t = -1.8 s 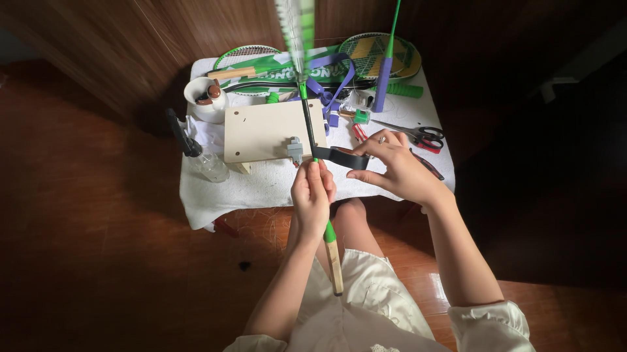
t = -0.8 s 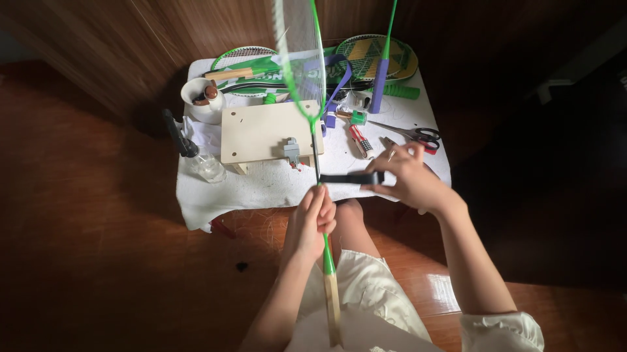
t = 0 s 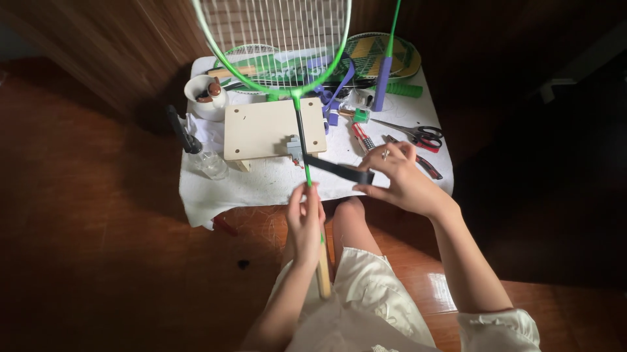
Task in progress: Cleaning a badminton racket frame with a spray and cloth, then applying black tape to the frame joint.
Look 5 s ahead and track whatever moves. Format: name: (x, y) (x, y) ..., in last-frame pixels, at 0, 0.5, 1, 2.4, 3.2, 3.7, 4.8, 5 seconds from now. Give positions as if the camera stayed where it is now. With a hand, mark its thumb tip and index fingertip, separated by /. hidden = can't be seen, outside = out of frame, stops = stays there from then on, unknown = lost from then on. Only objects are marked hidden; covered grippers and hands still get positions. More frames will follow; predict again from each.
green badminton racket with wooden handle: (302, 139) (306, 102) (314, 105) (315, 123) (308, 118) (319, 118) (313, 121) (305, 121)
roll of black tape: (358, 174) (378, 150) (386, 153) (375, 155) (368, 153) (368, 156) (356, 164) (367, 164)
left hand: (314, 190)/(320, 186) (307, 156)/(316, 154) (315, 161)/(326, 164) (310, 162)/(325, 175) (315, 157)/(324, 165) (313, 160)/(325, 173) (311, 163)/(324, 175) (304, 163)/(319, 176)
right hand: (360, 194)/(361, 173) (369, 163)/(382, 144) (379, 161)/(391, 143) (369, 166)/(379, 147) (361, 165)/(372, 147) (361, 167)/(367, 145) (353, 184)/(359, 164) (360, 177)/(368, 158)

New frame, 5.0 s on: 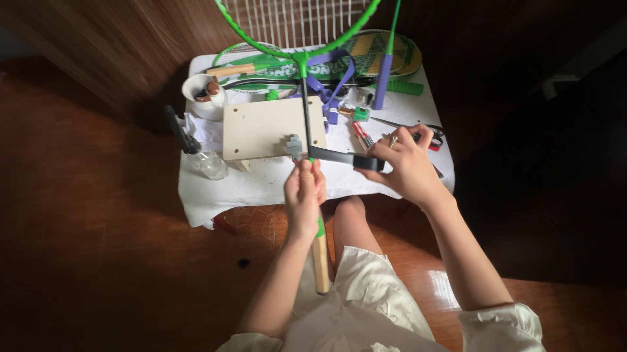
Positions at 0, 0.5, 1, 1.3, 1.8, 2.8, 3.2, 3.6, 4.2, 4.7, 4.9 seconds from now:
green badminton racket with wooden handle: (307, 119) (328, 117) (316, 115) (315, 116) (317, 114) (312, 178) (315, 136) (325, 93) (325, 90) (316, 97) (314, 98)
roll of black tape: (369, 162) (392, 164) (389, 169) (387, 168) (386, 167) (388, 211) (378, 184) (381, 156) (380, 154) (374, 156) (375, 156)
left hand: (306, 162)/(320, 175) (334, 162)/(335, 164) (319, 157)/(322, 165) (312, 158)/(324, 167) (308, 156)/(329, 168) (326, 241)/(330, 250) (317, 198)/(319, 189) (313, 158)/(313, 150) (317, 164)/(323, 165) (327, 170)/(324, 161) (328, 169)/(327, 165)
right hand: (362, 176)/(370, 157) (384, 178)/(396, 159) (381, 182)/(396, 162) (379, 182)/(394, 163) (378, 180)/(394, 162) (375, 229)/(375, 208) (374, 201)/(380, 178) (378, 175)/(387, 149) (380, 172)/(389, 147) (373, 170)/(380, 150) (373, 172)/(381, 150)

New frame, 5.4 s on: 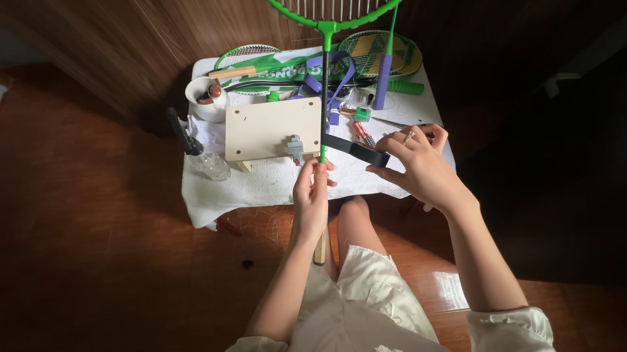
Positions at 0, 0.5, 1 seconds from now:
green badminton racket with wooden handle: (324, 98) (318, 107) (320, 117)
roll of black tape: (372, 155) (368, 158) (378, 168)
left hand: (322, 165)/(333, 168) (320, 169)/(333, 177) (314, 176)/(324, 186)
right hand: (372, 172)/(378, 150) (366, 175)/(373, 154) (379, 185)/(375, 164)

